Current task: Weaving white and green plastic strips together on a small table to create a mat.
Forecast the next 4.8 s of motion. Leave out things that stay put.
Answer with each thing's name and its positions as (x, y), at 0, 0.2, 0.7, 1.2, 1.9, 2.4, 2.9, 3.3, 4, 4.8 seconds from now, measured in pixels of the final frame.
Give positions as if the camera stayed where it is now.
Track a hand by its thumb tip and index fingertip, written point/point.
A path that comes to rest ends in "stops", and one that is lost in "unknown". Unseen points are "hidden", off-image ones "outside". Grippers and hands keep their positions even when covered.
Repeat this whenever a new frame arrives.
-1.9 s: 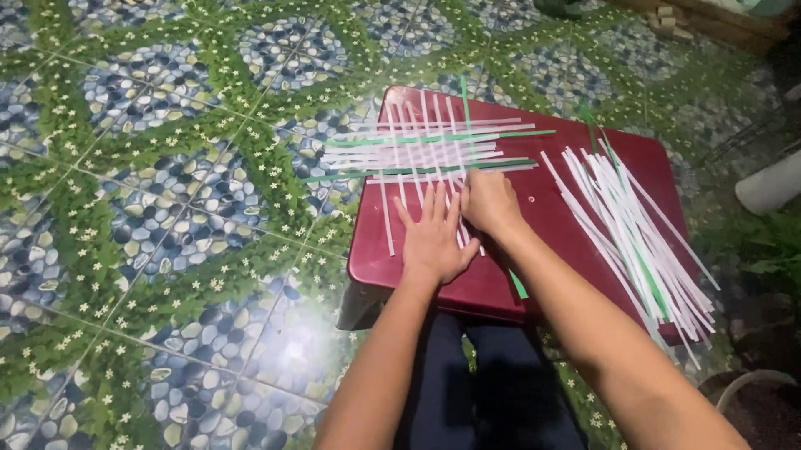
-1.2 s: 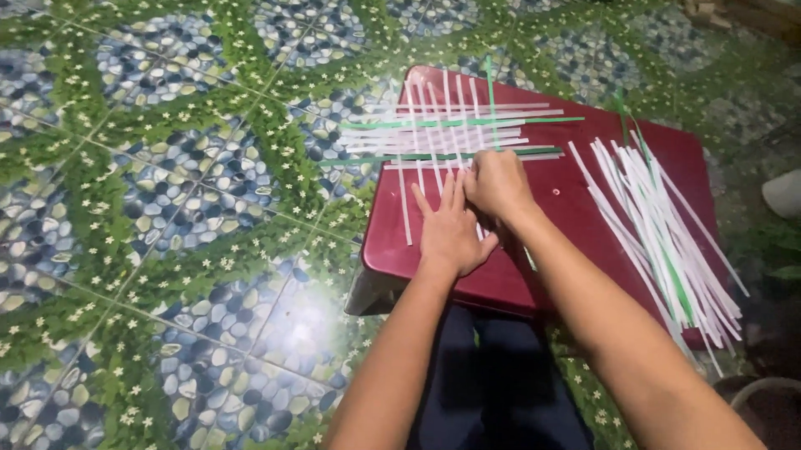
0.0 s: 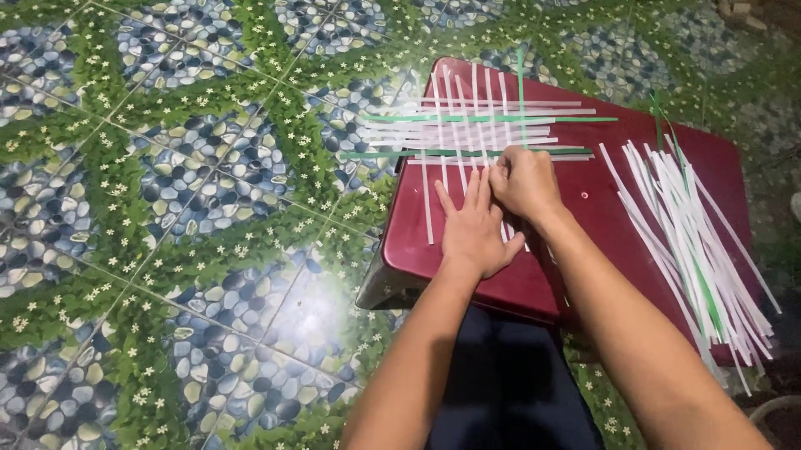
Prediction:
woven mat of white and green strips: (473, 134) (473, 133) (473, 132) (474, 133) (474, 135) (474, 134) (474, 133) (475, 137) (492, 165) (491, 167)
single white plastic strip: hidden hidden hidden hidden hidden hidden hidden (621, 236) (671, 267) (657, 276)
left hand: (519, 239)/(499, 203) (518, 238)/(498, 203) (519, 237)/(497, 201) (525, 235)/(498, 200) (526, 236)/(501, 196) (529, 235)/(500, 196) (527, 234)/(503, 190) (529, 236)/(504, 186) (535, 273)/(513, 220) (536, 274)/(527, 231)
right hand: (499, 170)/(502, 174) (497, 168)/(499, 173) (495, 167)/(498, 170) (496, 162)/(501, 169) (498, 168)/(502, 173) (500, 172)/(508, 177) (496, 169)/(501, 174) (556, 184)/(549, 179) (558, 219)/(555, 215) (561, 237)/(557, 221)

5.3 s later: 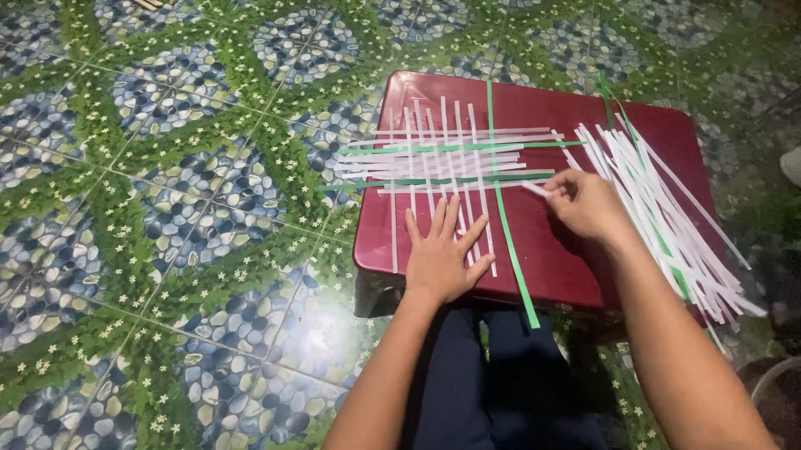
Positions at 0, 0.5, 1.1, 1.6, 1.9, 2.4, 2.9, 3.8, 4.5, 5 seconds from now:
single white plastic strip: (643, 245) (613, 213) (612, 165) (605, 164) (603, 161) (602, 164) (603, 164) (617, 188) (608, 198) (617, 192)
left hand: (496, 257)/(487, 218) (489, 243)/(482, 210) (473, 143)/(466, 109) (476, 161)/(467, 130) (476, 160)/(467, 131) unknown
right hand: (553, 203)/(546, 195) (525, 167)/(514, 158) (521, 158)/(515, 154) (515, 158)/(512, 154) (514, 158)/(510, 155) (513, 158)/(507, 156) (519, 167)/(513, 163) (521, 172)/(515, 168) (510, 199)/(502, 190) (521, 195)/(517, 185)

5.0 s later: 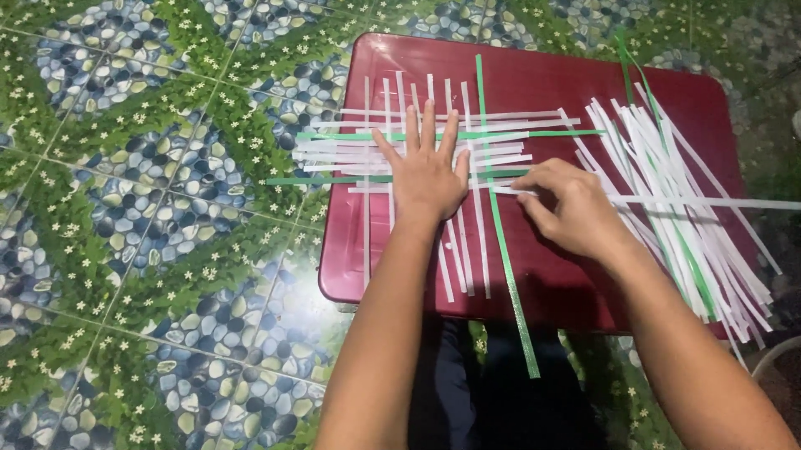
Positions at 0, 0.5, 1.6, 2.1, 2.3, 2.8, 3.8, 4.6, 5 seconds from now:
single white plastic strip: (643, 200) (610, 218) (601, 227) (590, 234) (590, 232) (582, 232) (609, 211) (576, 237) (570, 241)
left hand: (466, 152)/(455, 114) (465, 151)/(456, 114) (466, 151)/(455, 113) (460, 150)/(455, 114) (457, 147)/(456, 116) (424, 155)/(418, 121) (428, 161)/(430, 127) (432, 162)/(429, 121) (435, 163)/(430, 121)
right hand: (521, 199)/(516, 187) (513, 214)/(505, 200) (514, 215)/(521, 210) (511, 217)/(508, 198) (519, 219)/(516, 209) (516, 216)/(514, 211) (512, 219)/(505, 215) (503, 224)/(499, 222) (499, 222)/(515, 224)

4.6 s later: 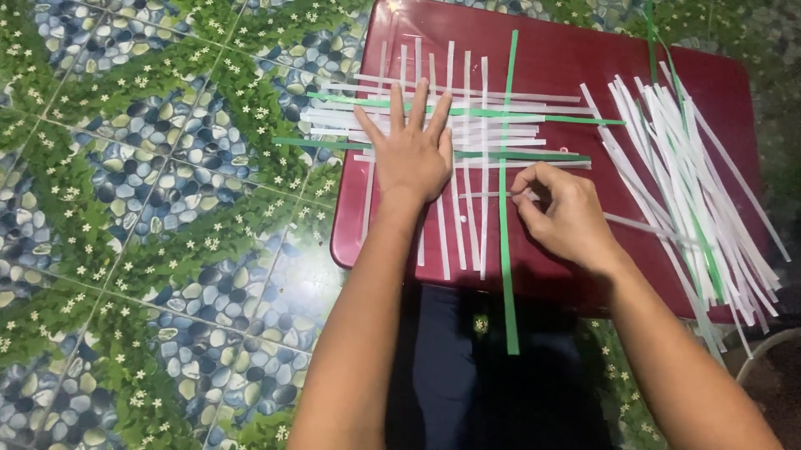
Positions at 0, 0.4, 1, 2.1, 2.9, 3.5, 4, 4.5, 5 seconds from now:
woven mat of white and green strips: (442, 127) (443, 129) (442, 129) (446, 133) (442, 145) stops
single white plastic strip: (595, 212) (589, 215) (567, 194) (564, 210) (550, 221) stops
left hand: (451, 132)/(450, 90) (454, 133)/(450, 90) (451, 133)/(450, 90) (426, 99)/(429, 75) (402, 127)/(404, 95) stops
right hand: (520, 198)/(517, 195) (517, 196)/(534, 197) (512, 211)/(515, 188) (456, 189)/(454, 175) (416, 316)/(397, 220) (419, 233)/(435, 208) (420, 225)/(434, 186) (419, 233)/(435, 185) (436, 224)/(446, 177)

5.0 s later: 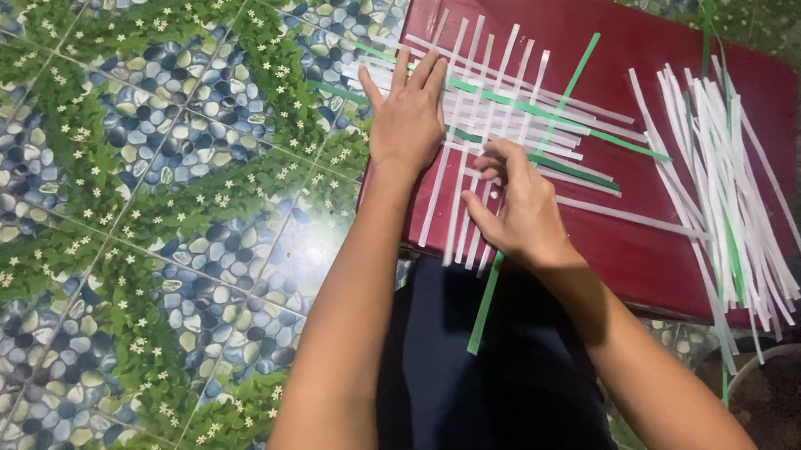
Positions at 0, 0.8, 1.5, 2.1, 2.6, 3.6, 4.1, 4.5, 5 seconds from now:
single white plastic strip: (586, 206) (583, 204) (562, 195) (560, 197) (580, 193) (563, 193) (555, 193) stops
left hand: (437, 98)/(445, 57) (437, 101)/(446, 57) (440, 95)/(445, 58) (430, 86)/(448, 64) (415, 87)/(428, 47) (421, 87)/(426, 44) stops
right hand: (467, 195)/(485, 146) (580, 210)/(575, 189) (556, 200)/(557, 191) (565, 200)/(565, 194) (581, 198)/(584, 189) (483, 219)/(469, 183) (399, 242)/(429, 193) (424, 198)/(439, 177) (424, 191)/(446, 173)

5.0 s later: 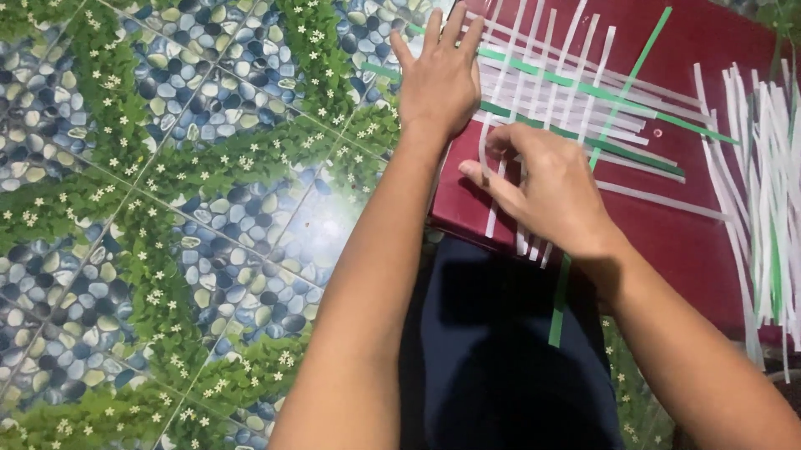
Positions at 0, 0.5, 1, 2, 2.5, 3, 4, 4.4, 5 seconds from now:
single white plastic strip: (603, 186) (605, 191) (608, 197) (612, 213) (600, 206) (603, 203) (602, 210) (599, 204) (593, 202)
left hand: (472, 60)/(479, 17) (471, 61)/(479, 17) (471, 61)/(479, 16) (470, 62)/(478, 16) (469, 61)/(475, 46) (468, 60)/(469, 64) stops
right hand: (468, 170)/(491, 153) (465, 171)/(488, 137) (471, 165)/(492, 141) (488, 142)/(497, 168) (496, 122)/(521, 165) (498, 118)/(519, 166) (502, 178)/(506, 155) (494, 181)/(493, 158) (500, 170)/(493, 148)

